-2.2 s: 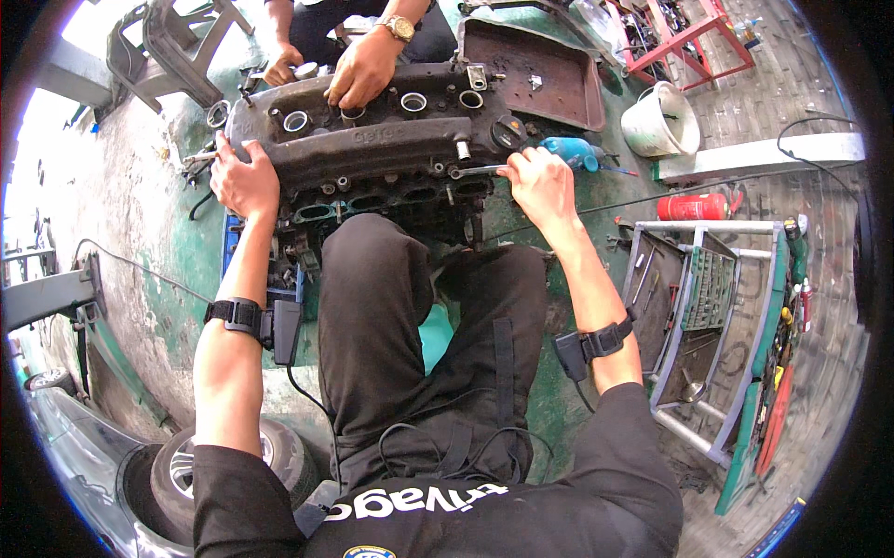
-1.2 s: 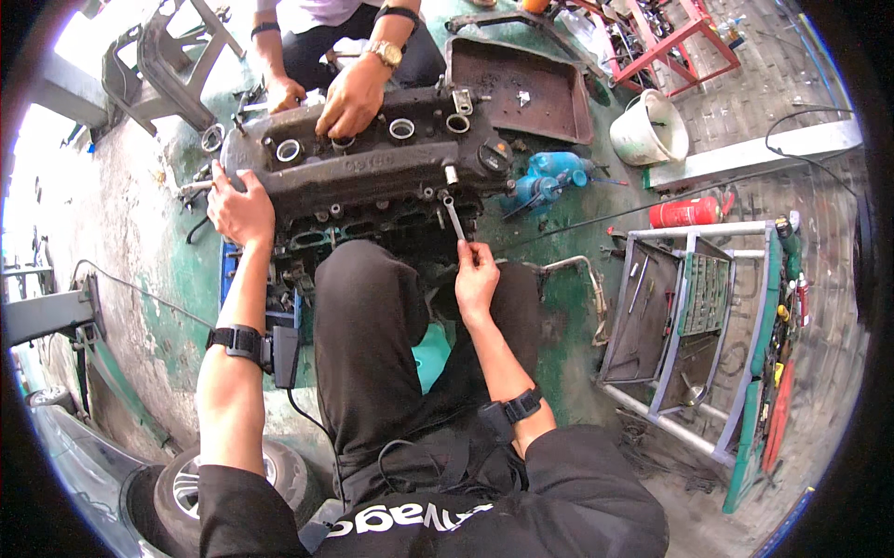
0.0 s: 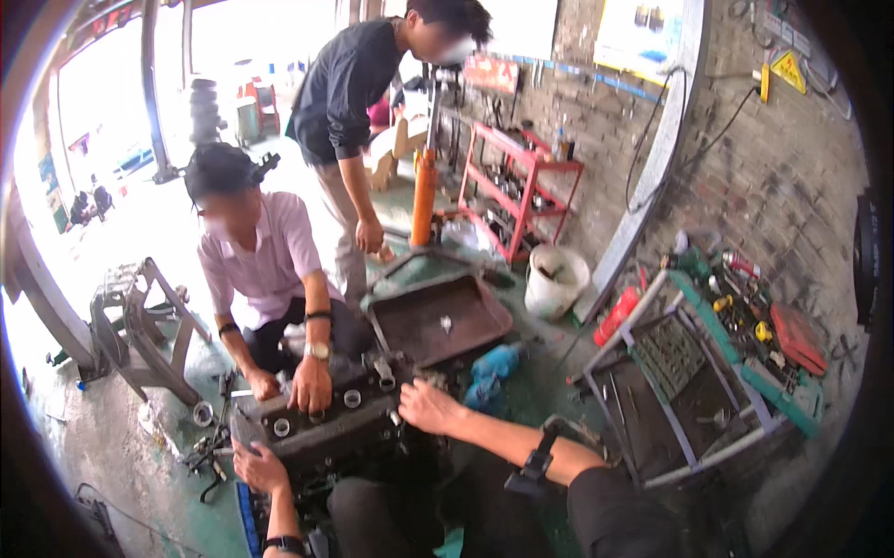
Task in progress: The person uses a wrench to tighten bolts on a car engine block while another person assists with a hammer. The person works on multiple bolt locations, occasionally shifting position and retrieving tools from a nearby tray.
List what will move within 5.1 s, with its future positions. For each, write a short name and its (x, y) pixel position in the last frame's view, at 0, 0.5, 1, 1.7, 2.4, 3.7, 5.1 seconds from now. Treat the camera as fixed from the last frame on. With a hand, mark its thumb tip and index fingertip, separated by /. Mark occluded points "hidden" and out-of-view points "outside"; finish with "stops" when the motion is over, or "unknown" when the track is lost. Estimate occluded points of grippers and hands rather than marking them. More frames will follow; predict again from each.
silver combination wrench: (398, 416) (412, 445) (393, 448) (390, 452) (400, 452) hidden (405, 452)
white cigarette: hidden (218, 450) (208, 449) (198, 450) (206, 449) (206, 449) (218, 453)
left hand: (251, 446)/(228, 437) (246, 441)/(223, 435) (237, 441)/(216, 437) (227, 443)/(209, 443) (236, 444)/(214, 438) (237, 443)/(215, 437) (243, 448)/(222, 440)
right hand: (409, 414)/(414, 412) (422, 454)/(427, 457) (403, 463)/(406, 468) (401, 466)/(403, 472) (409, 464)/(411, 470) (393, 441)/(396, 437) (414, 461)/(418, 463)

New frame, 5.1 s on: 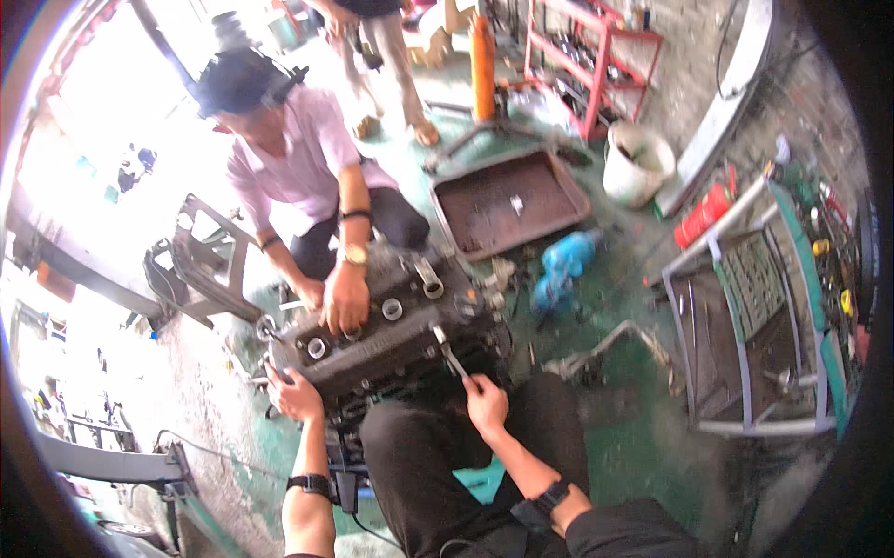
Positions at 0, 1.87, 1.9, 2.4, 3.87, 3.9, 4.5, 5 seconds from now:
silver combination wrench: (457, 365) (465, 355) (466, 354) (462, 336) (472, 339) (470, 338) (420, 377) (474, 355)
right hand: (465, 378)/(470, 379) (474, 370)/(473, 376) (474, 370)/(473, 376) (477, 326)/(484, 320) (489, 333)/(496, 329) (486, 331)/(494, 326) (439, 373)/(446, 370) (483, 371)/(482, 376)

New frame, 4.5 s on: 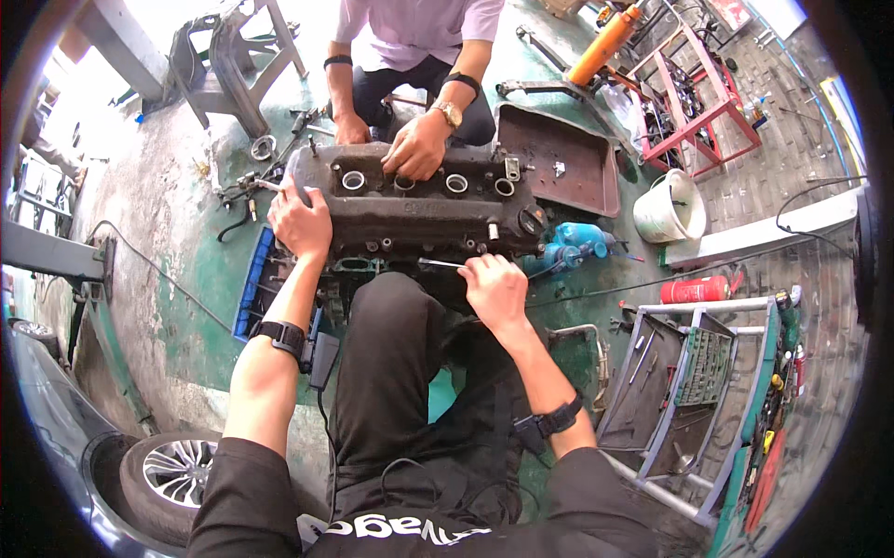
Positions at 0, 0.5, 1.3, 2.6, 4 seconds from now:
silver combination wrench: (441, 264) (487, 271) (501, 248) (483, 265) (481, 269)
right hand: (464, 269)/(471, 270) (488, 290)/(483, 295) (523, 243)/(532, 245) (496, 281)/(500, 284) (479, 288)/(470, 297)

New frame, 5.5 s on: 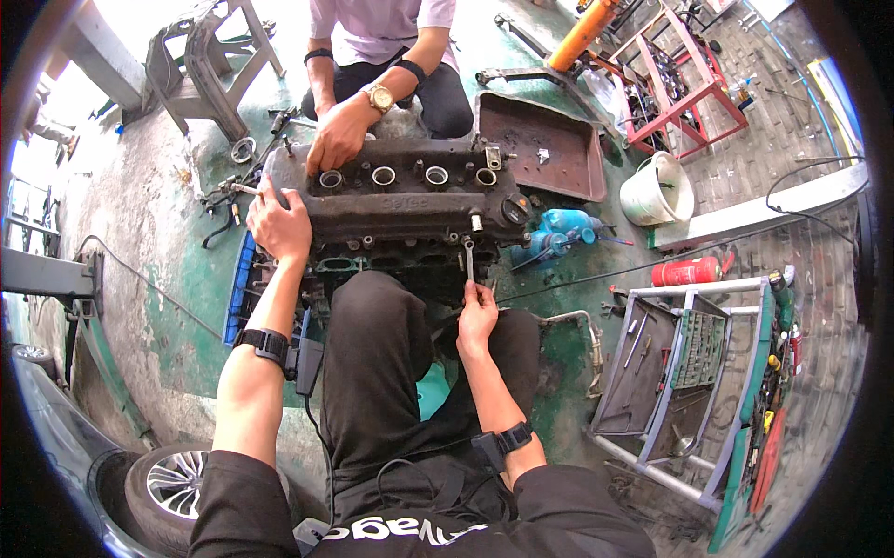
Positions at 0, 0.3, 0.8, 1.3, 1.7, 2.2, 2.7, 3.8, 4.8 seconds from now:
silver combination wrench: (469, 262) (474, 260) (481, 241) (479, 239) (476, 225) (455, 247) hidden (581, 452) (724, 502)
white cigarette: (246, 190) (246, 189) (247, 188) (263, 186) (267, 185) hidden hidden hidden (478, 377)
left hand: (285, 189)/(264, 175) (286, 190)/(264, 175) (287, 188)/(264, 174) (295, 189)/(273, 176) (299, 188)/(276, 175) (295, 193)/(270, 184) (264, 181)/(251, 168) (257, 276)/(248, 258) (501, 416)/(508, 370)
right hand: (470, 281)/(466, 285) (478, 277)/(475, 280) (496, 238)/(503, 236) (470, 243)/(475, 255) (478, 236)/(485, 245) (483, 256)/(479, 238) (545, 351)/(546, 348) (565, 461)/(561, 457) (719, 496)/(716, 491)

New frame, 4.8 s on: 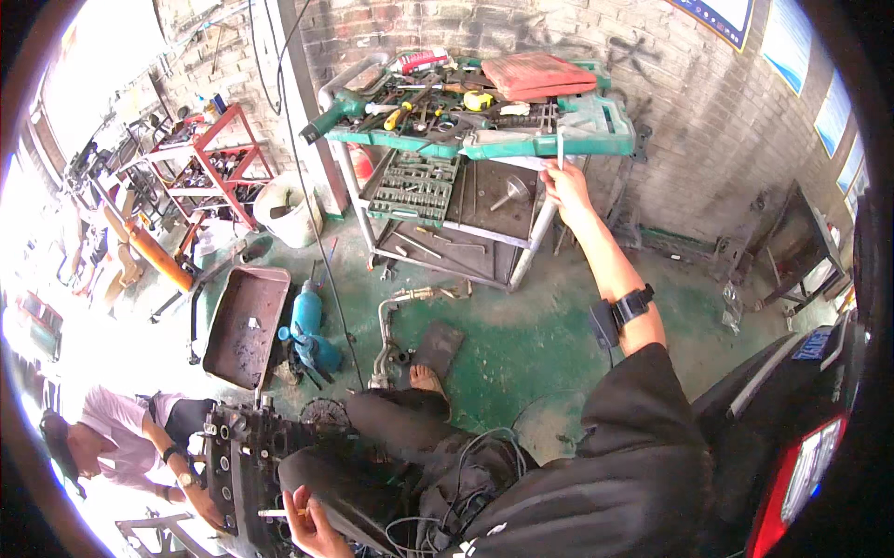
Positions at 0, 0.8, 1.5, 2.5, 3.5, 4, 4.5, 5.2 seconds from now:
silver combination wrench: (560, 149) (554, 86) (400, 289) (383, 397) (421, 337) (424, 343) (438, 345) (460, 371)
white cigarette: (272, 513) (263, 470) outside outside outside hidden hidden hidden
left hand: (312, 501)/(286, 488) (304, 461)/(279, 452) (300, 554)/(282, 556) outside outside outside outside outside
right hand: (549, 162)/(543, 168) (525, 75)/(527, 102) (403, 304)/(412, 318) (389, 405)/(392, 409) (424, 349)/(442, 353) (428, 361)/(438, 365) (435, 356)/(451, 362) (458, 386)/(466, 388)

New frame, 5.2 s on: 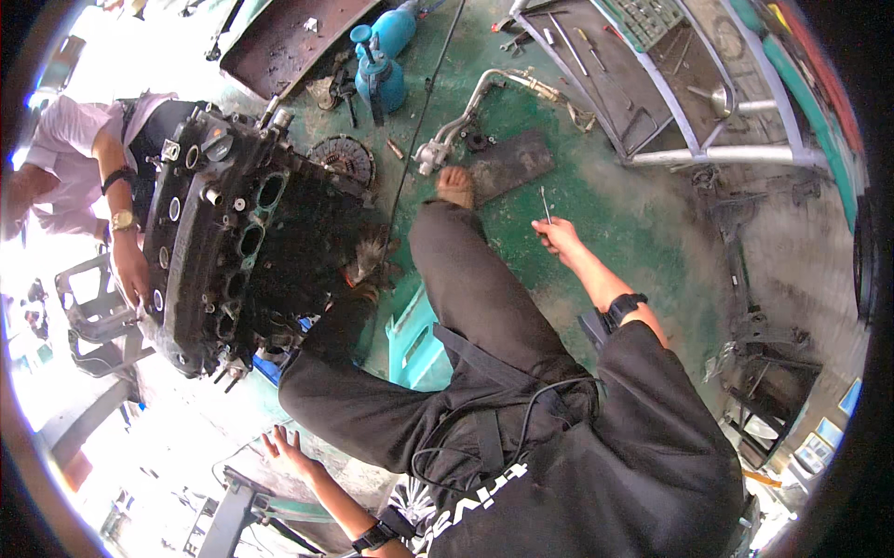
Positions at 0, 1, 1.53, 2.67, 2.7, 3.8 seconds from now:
silver combination wrench: (545, 206) (462, 196) (487, 193) (243, 296) (242, 297) (228, 284)
left hand: (272, 432)/(263, 432) (261, 423)/(258, 432) (263, 405)/(260, 409) (165, 339)/(168, 356) stops
right hand: (532, 222)/(537, 229) (459, 209)/(459, 210) (493, 202)/(498, 210) (259, 304)/(267, 310) (259, 305)/(266, 311) (230, 274)/(244, 263)

